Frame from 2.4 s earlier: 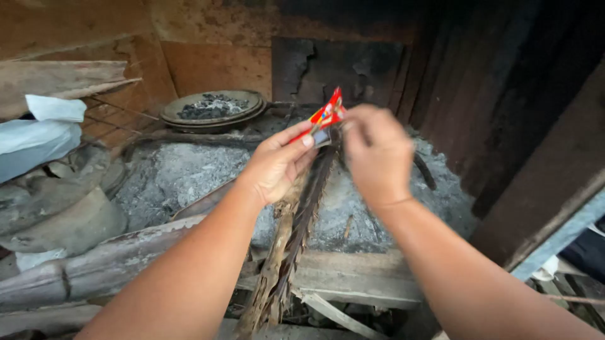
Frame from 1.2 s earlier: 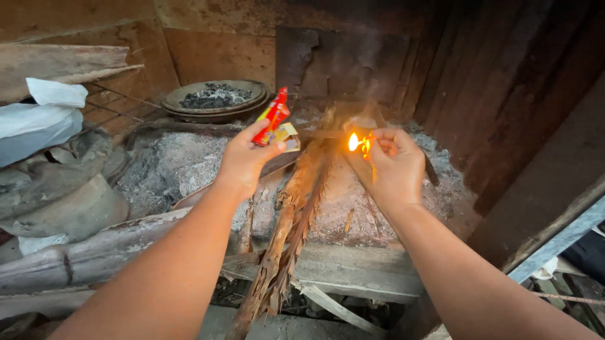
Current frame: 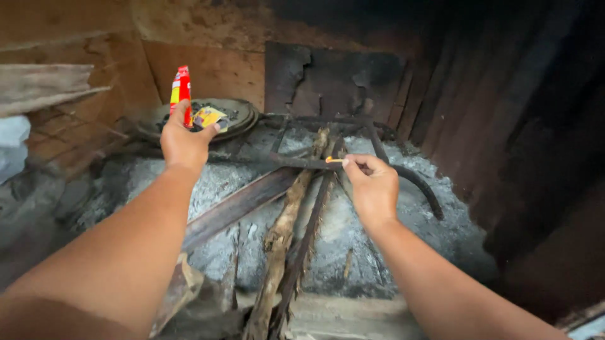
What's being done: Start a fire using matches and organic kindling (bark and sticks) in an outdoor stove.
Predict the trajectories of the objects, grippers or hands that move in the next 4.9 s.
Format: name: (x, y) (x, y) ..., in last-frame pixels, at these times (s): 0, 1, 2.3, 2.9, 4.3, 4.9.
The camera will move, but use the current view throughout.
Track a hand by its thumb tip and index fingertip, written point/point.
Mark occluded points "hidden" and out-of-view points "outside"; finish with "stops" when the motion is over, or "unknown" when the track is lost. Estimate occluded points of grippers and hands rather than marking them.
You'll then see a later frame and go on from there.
red plastic wrapper: (181, 93) (200, 89) (308, 103) (344, 129) (358, 146) (363, 156)
matchstick: (337, 161) (332, 150) (383, 172) (401, 178) (400, 181) (392, 185)
left hand: (217, 126)/(187, 102) (218, 120)/(203, 97) (293, 109)/(294, 105) (325, 133)/(328, 131) (334, 144)/(334, 141) (337, 149)/(338, 146)
right hand: (347, 160)/(345, 159) (340, 151)/(339, 149) (393, 174)/(390, 174) (413, 180)/(409, 182) (408, 183)/(410, 183) (403, 186)/(401, 186)

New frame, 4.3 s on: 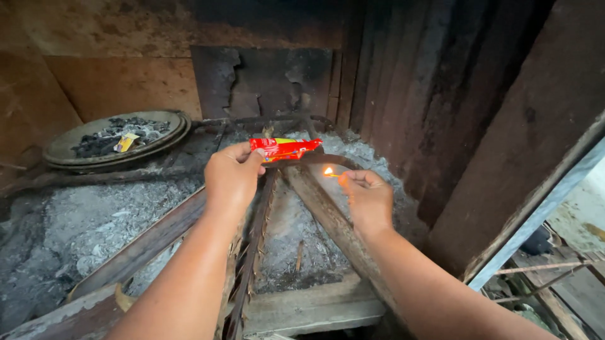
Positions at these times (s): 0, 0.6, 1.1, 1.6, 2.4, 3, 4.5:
red plastic wrapper: (285, 149) (292, 159) (293, 165) (293, 166) (292, 169) (291, 172) (275, 174)
matchstick: (335, 176) (328, 181) (325, 184) (324, 186) (321, 186) (320, 187) (314, 186)
left hand: (259, 151)/(261, 148) (264, 156)/(266, 152) (266, 162)/(266, 155) (265, 164)/(266, 158) (265, 166)/(265, 160) (263, 170)/(264, 164) (248, 172)/(249, 169)
right hand: (342, 177)/(344, 176) (338, 180)/(337, 180) (334, 183)/(334, 183) (333, 185)/(333, 186) (332, 187)/(333, 189) (332, 187)/(332, 193) (320, 186)/(321, 193)

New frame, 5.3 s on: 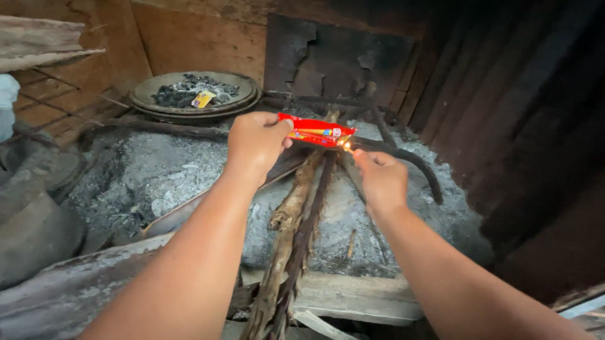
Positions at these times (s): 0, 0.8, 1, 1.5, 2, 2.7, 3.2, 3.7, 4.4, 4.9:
red plastic wrapper: (316, 132) (303, 100) (303, 98) (305, 99) (302, 99) (309, 107) (312, 113) (314, 114) (314, 119) (317, 119)
matchstick: (351, 151) (340, 114) (342, 117) (337, 120) (332, 126) hidden hidden hidden hidden hidden
pale knotty branch: (288, 217) (288, 217) (288, 217) (288, 217) (288, 217) (288, 217) (288, 217) (286, 205) (288, 202) (290, 191)
dark spiky palm stalk: (307, 229) (307, 229) (307, 229) (307, 229) (307, 229) (307, 229) (307, 229) (307, 229) (307, 229) (306, 206)
left hand: (290, 124)/(290, 127) (279, 93)/(279, 99) (280, 91)/(281, 97) (283, 93)/(282, 101) (281, 93)/(281, 101) (291, 99)/(289, 103) (296, 106)/(291, 106) (298, 108)/(294, 111) (300, 112)/(295, 114) (303, 112)/(298, 115)
right hand: (357, 152)/(356, 160) (347, 113)/(350, 120) (348, 114)/(352, 121) (343, 116)/(349, 119) (336, 119)/(340, 117) (322, 138)/(322, 137) (313, 171)/(313, 162) (299, 171)/(301, 159) (290, 172)/(291, 161) (313, 172)/(318, 161)

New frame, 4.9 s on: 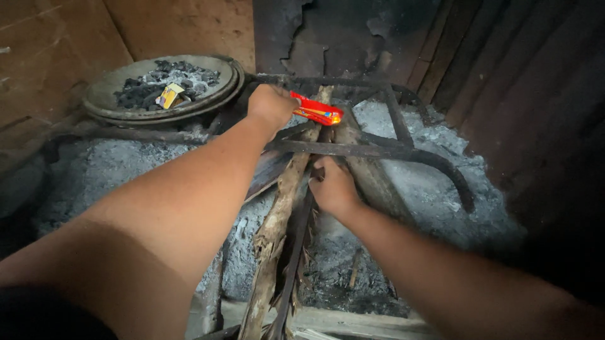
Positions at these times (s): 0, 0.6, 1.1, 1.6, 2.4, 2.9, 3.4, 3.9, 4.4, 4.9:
red plastic wrapper: (317, 110) (317, 107) (320, 107) (319, 114) (319, 130) (321, 134) stops
dark spiky palm stalk: (299, 236) (299, 236) (307, 233) (310, 230) (305, 254) stops
left hand: (297, 103)/(292, 106) (299, 99)/(296, 105) (301, 99)/(296, 100) (304, 103)/(298, 100) (302, 114)/(296, 116) (307, 117)/(299, 114) (307, 122)/(297, 119) (311, 124)/(303, 118) (314, 120)/(305, 111) (326, 116)/(313, 99)
right hand: (313, 178)/(320, 164) (323, 182)/(317, 168) (330, 180)/(327, 166) (331, 185)/(328, 169) (293, 198)/(288, 174) (269, 197)/(265, 184) (277, 195)/(275, 178) (277, 200)/(278, 180) (272, 202)/(276, 182) (273, 200)/(270, 180)

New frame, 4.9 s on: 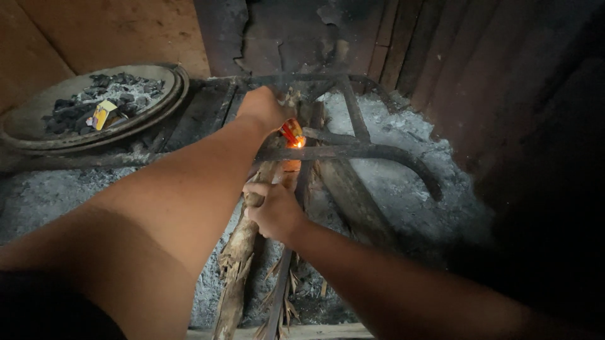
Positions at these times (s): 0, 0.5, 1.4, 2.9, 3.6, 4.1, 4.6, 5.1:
pale knotty branch: (239, 247) (240, 247) (236, 256) (227, 284) (236, 271) (229, 283) (228, 285) (231, 273)
dark spiky palm stalk: (285, 263) (285, 263) (285, 263) (271, 269) (270, 265) (268, 268) (269, 267) (257, 278)
left hand: (293, 115)/(278, 98) (290, 115)/(280, 98) (244, 124)/(243, 110) (244, 239)/(237, 204) (250, 222)/(248, 200) (252, 228)/(242, 200) (255, 226)/(233, 207) (251, 222)/(235, 185)
right hand: (246, 212)/(241, 190) (247, 211)/(245, 191) (248, 214)/(240, 192) (276, 210)/(282, 188) stops

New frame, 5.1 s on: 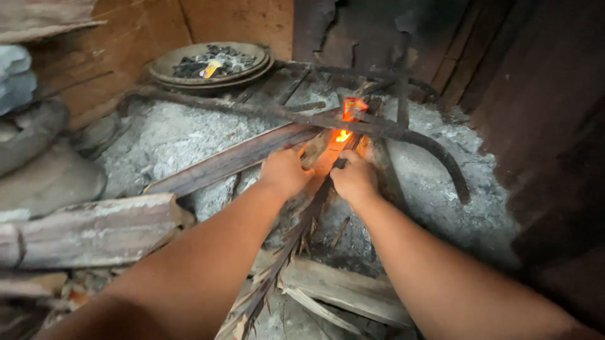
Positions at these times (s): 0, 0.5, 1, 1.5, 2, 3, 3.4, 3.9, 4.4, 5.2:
pale knotty branch: (288, 208) (279, 232) (265, 267) (265, 267) (265, 267) hidden hidden hidden hidden hidden
dark spiky palm stalk: (302, 227) (318, 224) (318, 224) (318, 224) (318, 224) hidden hidden hidden hidden hidden
thin dry strip of wood: hidden hidden hidden hidden hidden hidden hidden (542, 323) (542, 329) outside
left hand: (314, 172)/(308, 143) (308, 205)/(300, 169) (356, 240)/(354, 226) unknown
right hand: (335, 170)/(341, 155) (333, 202)/(350, 182) (363, 278)/(350, 253) outside unknown

